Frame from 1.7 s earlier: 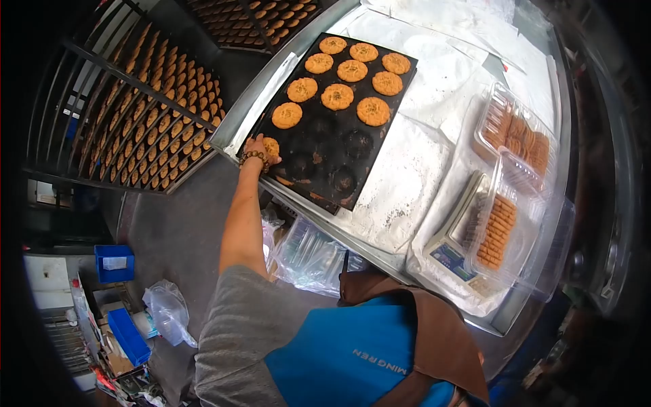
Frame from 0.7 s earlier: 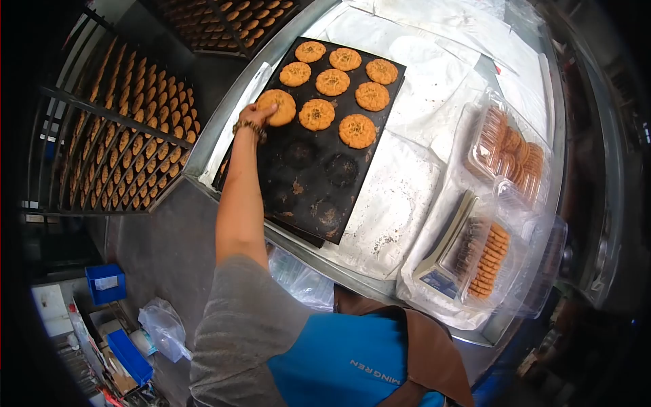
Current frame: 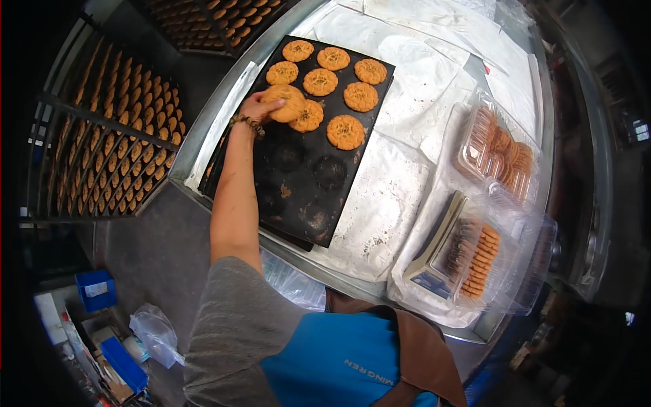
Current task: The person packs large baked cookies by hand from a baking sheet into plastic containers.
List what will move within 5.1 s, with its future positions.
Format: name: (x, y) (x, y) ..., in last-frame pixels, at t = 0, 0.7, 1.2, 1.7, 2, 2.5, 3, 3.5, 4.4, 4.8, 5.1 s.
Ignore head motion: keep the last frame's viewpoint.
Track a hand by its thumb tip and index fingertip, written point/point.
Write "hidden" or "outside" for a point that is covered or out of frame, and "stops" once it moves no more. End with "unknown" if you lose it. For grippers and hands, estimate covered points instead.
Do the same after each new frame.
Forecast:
stack of round cookies: (284, 103) (313, 121) (344, 137) (358, 110) (369, 98) (376, 71) (381, 72) (338, 63) (332, 90) (343, 94) (338, 89)
left hand: (282, 100)/(271, 94) (316, 122)/(301, 107) (346, 139)/(337, 118) (362, 106)/(342, 90) (378, 89)/(366, 93) (378, 63)/(367, 65) (384, 64)/(380, 66) (337, 54)/(339, 55) (333, 95)/(321, 63) (345, 102)/(342, 62) (345, 89)/(326, 64)
right hand: (444, 326)/(444, 323) (433, 328)/(436, 324) (438, 359)/(436, 358) (423, 361)/(421, 360) unknown

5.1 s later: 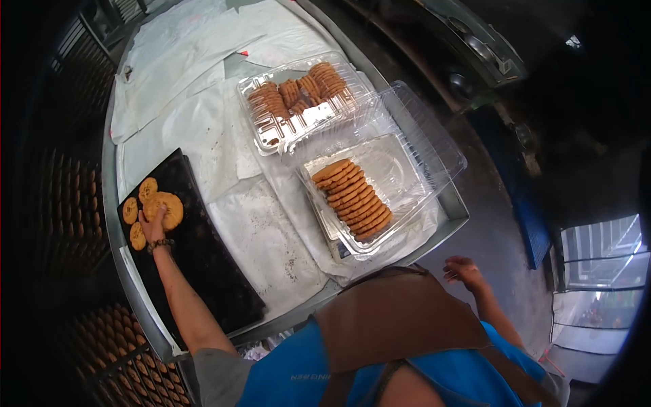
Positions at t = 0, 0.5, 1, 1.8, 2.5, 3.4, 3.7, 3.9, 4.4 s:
stack of round cookies: (164, 211) (284, 182) (354, 155) (338, 170) (252, 223) (305, 247) (275, 250) (273, 254) (271, 254)
small stack of round cookies: hidden hidden hidden hidden (356, 137) (314, 163) (315, 160) (318, 159) (320, 155)
left hand: (164, 208)/(144, 205) (241, 180)/(265, 154) (318, 139)/(342, 130) (294, 169)/(317, 147) (230, 235)/(235, 207) (282, 253)/(291, 232) (257, 255)/(263, 241) (260, 250)/(259, 251) (311, 199)/(288, 184)
right hand: (449, 265)/(446, 264) (415, 203)/(412, 149) (389, 161)/(379, 139) (386, 187)/(368, 149) (365, 156)/(358, 115) (315, 149)/(318, 139) (319, 146)/(323, 137) (325, 141)/(328, 142) (343, 132)/(341, 138)

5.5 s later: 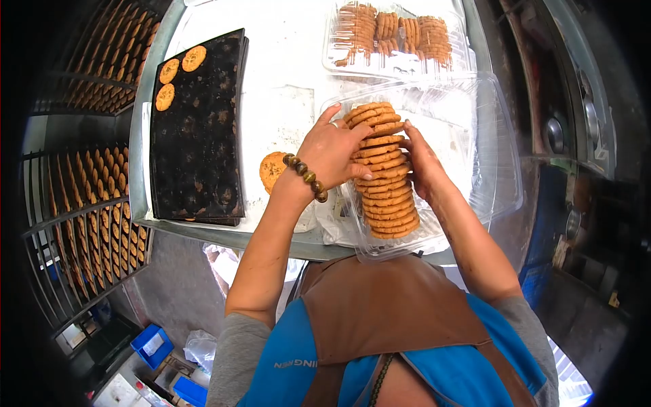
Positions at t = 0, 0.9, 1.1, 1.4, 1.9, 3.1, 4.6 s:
small stack of round cookies: (374, 122) (374, 124) (374, 123) (373, 123) (376, 128) (376, 133) (361, 138)
left hand: (365, 178)/(370, 132) (366, 201)/(375, 136) (366, 199)/(375, 139) (368, 197)/(371, 143) (355, 136)/(359, 109) (364, 145)/(362, 120) (291, 189)/(269, 151)
right hand: (407, 121)/(392, 140) (414, 138)/(394, 159) (412, 145)/(396, 167) (408, 132)/(413, 139) (396, 95)/(386, 109) (404, 123)/(389, 144) (373, 118)/(368, 124)

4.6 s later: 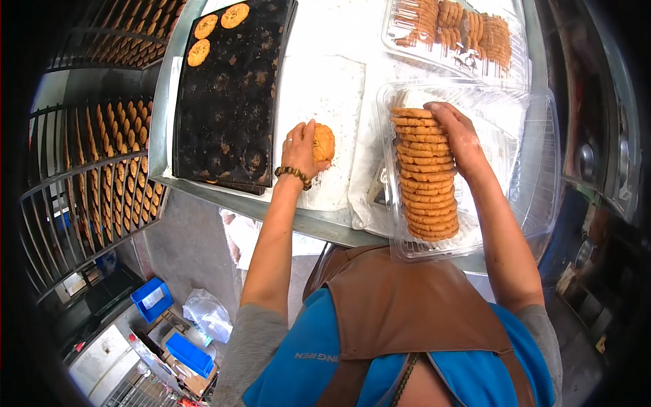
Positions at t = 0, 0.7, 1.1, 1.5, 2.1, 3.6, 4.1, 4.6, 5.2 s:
stack of round cookies: (320, 146) (309, 143) (309, 143) (309, 143) (309, 143) (309, 143) (319, 149) (316, 139) (201, 54)
small stack of round cookies: (417, 124) (428, 125) (434, 126) (430, 129) (423, 121) (428, 117) stops
round golden cookie: (320, 141) (437, 113) (445, 98) (444, 107) (423, 105) (422, 110) hidden hidden hidden
left hand: (327, 164)/(309, 120) (449, 145)/(427, 93) (439, 103)/(413, 101) (426, 99)/(411, 71) (436, 138)/(411, 76) (359, 162)/(341, 139) (325, 154)/(294, 139) (318, 144)/(313, 128) (195, 49)/(196, 52)
right hand: (435, 106)/(425, 111) (443, 106)/(433, 110) (452, 110)/(437, 112) (465, 97)/(435, 111) (447, 102)/(436, 113) (445, 162)/(462, 149) (454, 215)/(465, 199) (474, 217)/(482, 203) (537, 260)/(535, 260)

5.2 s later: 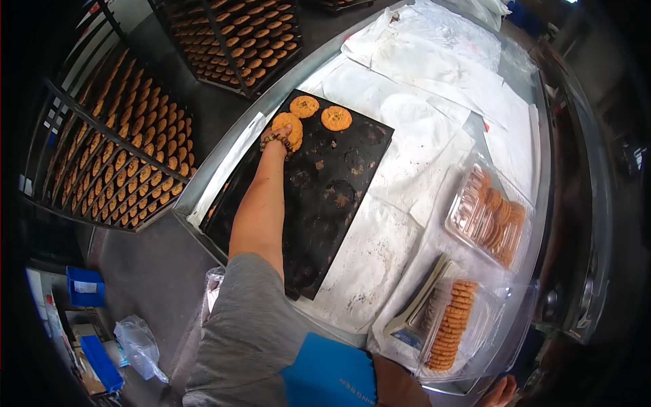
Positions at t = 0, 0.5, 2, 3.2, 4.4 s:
stack of round cookies: (287, 131) (297, 127) (347, 133) (511, 352) (479, 348)
left hand: (287, 124)/(282, 124) (302, 124)/(278, 118) (351, 138)/(334, 116) (509, 342)/(503, 318) (455, 355)/(470, 341)
right hand: (509, 378)/(507, 378) (490, 364)/(491, 365) (483, 368)/(490, 366) (512, 360)/(522, 339) (470, 355)/(490, 344)

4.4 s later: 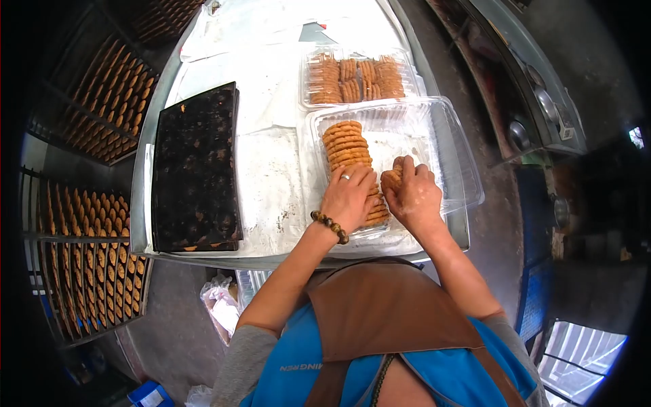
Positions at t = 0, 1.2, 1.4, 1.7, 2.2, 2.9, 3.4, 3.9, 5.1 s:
stack of round cookies: (395, 177) (392, 180) (385, 180) (385, 178) (383, 185) (384, 196) (387, 209) (384, 199) (386, 207)
round golden cookie: hidden (360, 175) (331, 154) (321, 159) (343, 167) (347, 172) (347, 176) (338, 174) (332, 177)
left hand: (373, 199)/(376, 175) (344, 176)/(348, 165) (324, 164)/(321, 154) (313, 171)/(311, 163) (332, 179)/(330, 171) (337, 185)/(329, 180) (338, 189)/(330, 182) (332, 188)/(324, 184) (327, 193)/(317, 191)
right hand: (392, 190)/(402, 164) (394, 195)/(400, 169) (387, 190)/(395, 173) (382, 183)/(395, 173) (376, 186)/(395, 172) (376, 201)/(399, 192) (378, 224)/(401, 211) (380, 212)/(388, 187) (379, 210)/(383, 181)

